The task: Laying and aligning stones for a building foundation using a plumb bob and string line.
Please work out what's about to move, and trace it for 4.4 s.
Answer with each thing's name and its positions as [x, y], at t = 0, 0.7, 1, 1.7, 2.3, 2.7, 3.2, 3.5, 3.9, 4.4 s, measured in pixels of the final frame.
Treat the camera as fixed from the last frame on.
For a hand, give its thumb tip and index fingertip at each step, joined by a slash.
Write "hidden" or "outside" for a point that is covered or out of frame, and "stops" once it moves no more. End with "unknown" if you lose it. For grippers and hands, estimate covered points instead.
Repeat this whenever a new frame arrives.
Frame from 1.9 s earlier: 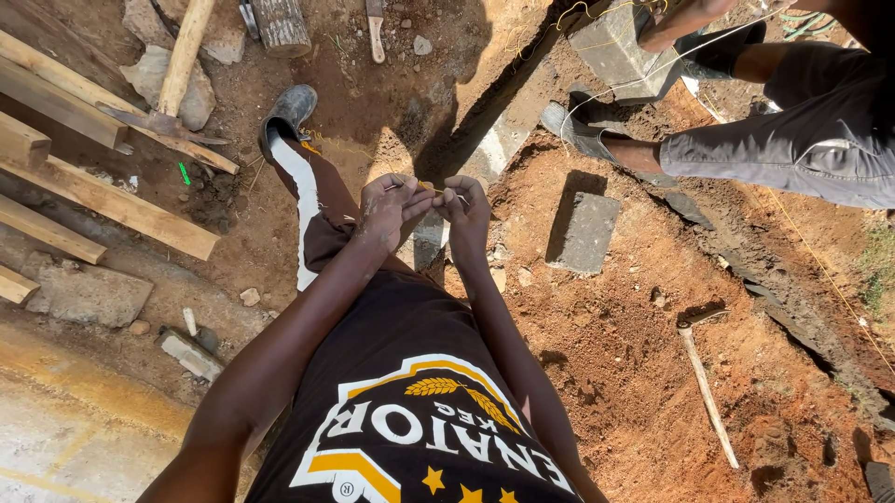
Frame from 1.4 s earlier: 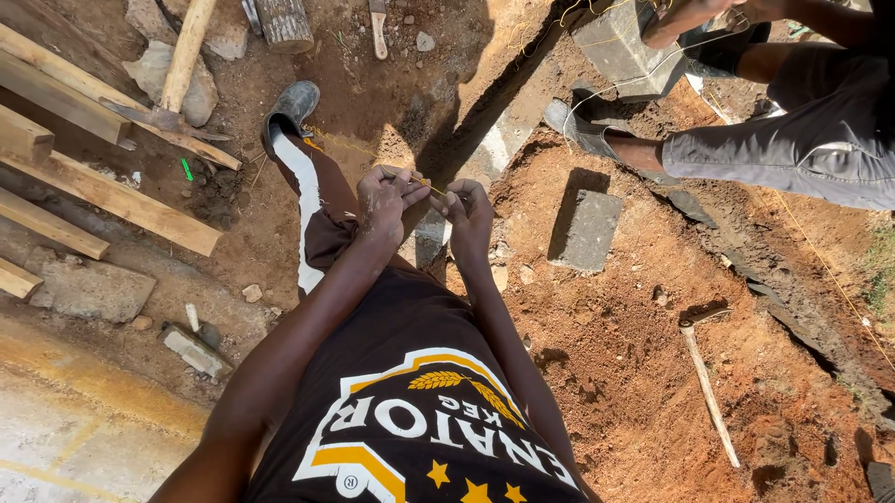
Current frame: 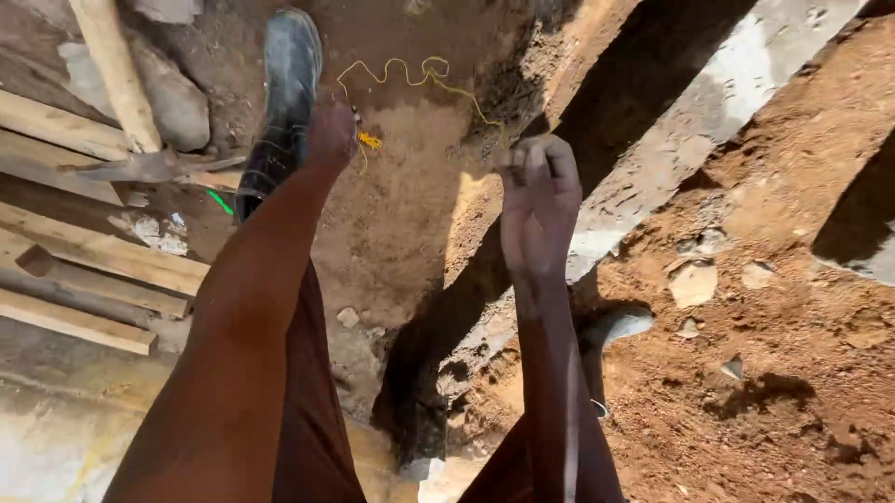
yellow string line: [420, 77] [402, 32] [387, 59] [420, 92] [461, 37] [478, 59] [490, 68] [494, 106] [509, 114] [500, 116]
left hand: [345, 106]/[340, 105] [380, 107]/[369, 90] [392, 50]/[373, 25] [408, 94]/[394, 70] [474, 84]/[442, 16] [494, 82]/[469, 13] [494, 94]/[489, 43] [503, 96]/[515, 59] [528, 118]/[535, 96] [515, 96]/[507, 79]
right hand: [544, 149]/[538, 134] [369, 127]/[373, 99] [368, 189]/[363, 180] [413, 226]/[403, 217] [453, 115]/[461, 83] [477, 105]/[453, 114] [471, 131]/[462, 167] [469, 138]/[454, 132] [519, 131]/[521, 110] [515, 129]/[515, 117]

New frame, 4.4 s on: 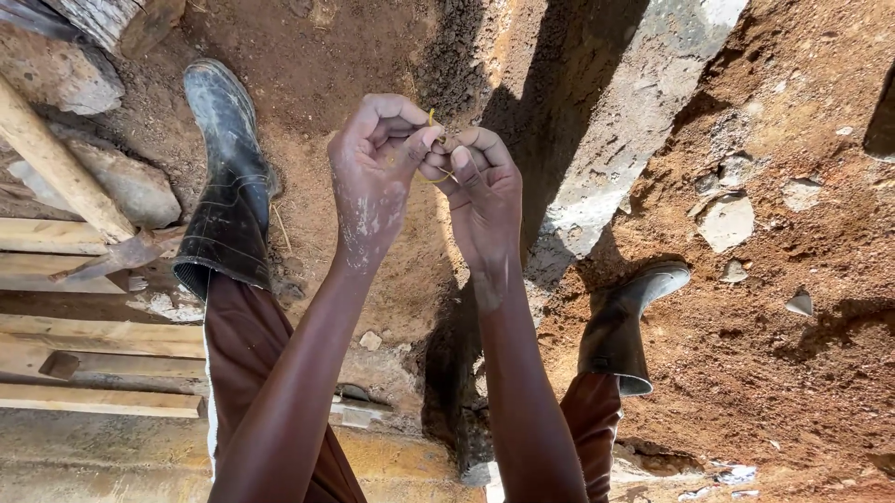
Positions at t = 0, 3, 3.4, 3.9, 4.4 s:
yellow string line: [436, 148] hidden [391, 189] [421, 183] [430, 182]
conical metal plumb bob: [799, 302] [835, 294] [793, 277] [760, 263] [693, 257]
left hand: [440, 127]/[425, 112] [385, 236]/[373, 237] [404, 226]/[392, 226] [438, 214]/[428, 207] [484, 214]/[480, 200]
right hand: [460, 154]/[458, 139] [789, 299]/[788, 296] [751, 273]/[768, 272] [726, 258]/[749, 275] [599, 266]/[594, 235]

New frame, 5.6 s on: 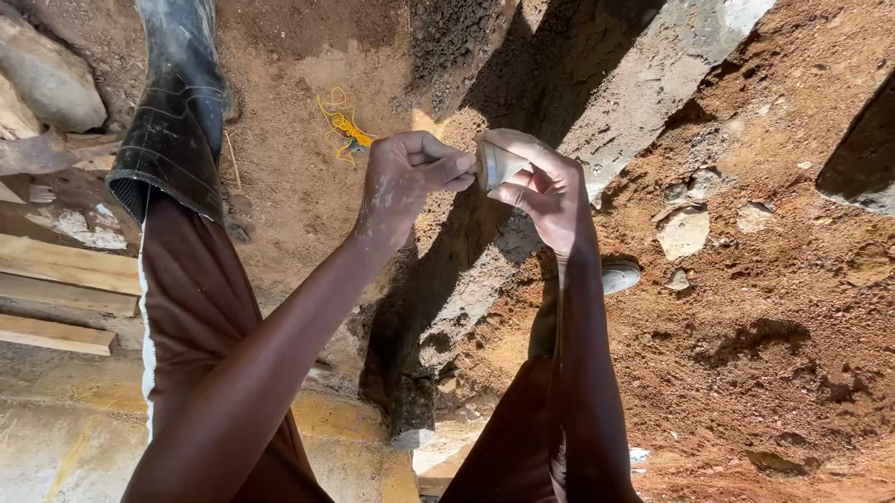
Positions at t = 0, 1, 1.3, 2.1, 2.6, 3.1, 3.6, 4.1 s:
yellow string line: [347, 129] [371, 86] [396, 80] [396, 62] [338, 98] [281, 134] [284, 145] [276, 136]
conical metal plumb bob: [501, 166] [357, 52] [352, 50] [357, 45] [364, 45] [370, 41] [380, 37] [385, 46]
left hand: [473, 158]/[465, 159] [343, 53]/[346, 41] [334, 50]/[342, 40] [333, 43]/[337, 33] [341, 38]/[351, 25] [352, 44]/[359, 11] [367, 47]/[370, 4] [374, 55]/[370, 14]
right hand: [480, 190]/[486, 134] [361, 91]/[374, 83] [372, 70]/[378, 55] [373, 68]/[381, 55] [392, 62]/[383, 76] [391, 75]/[392, 89] [432, 72]/[402, 107] [412, 78]/[399, 92]

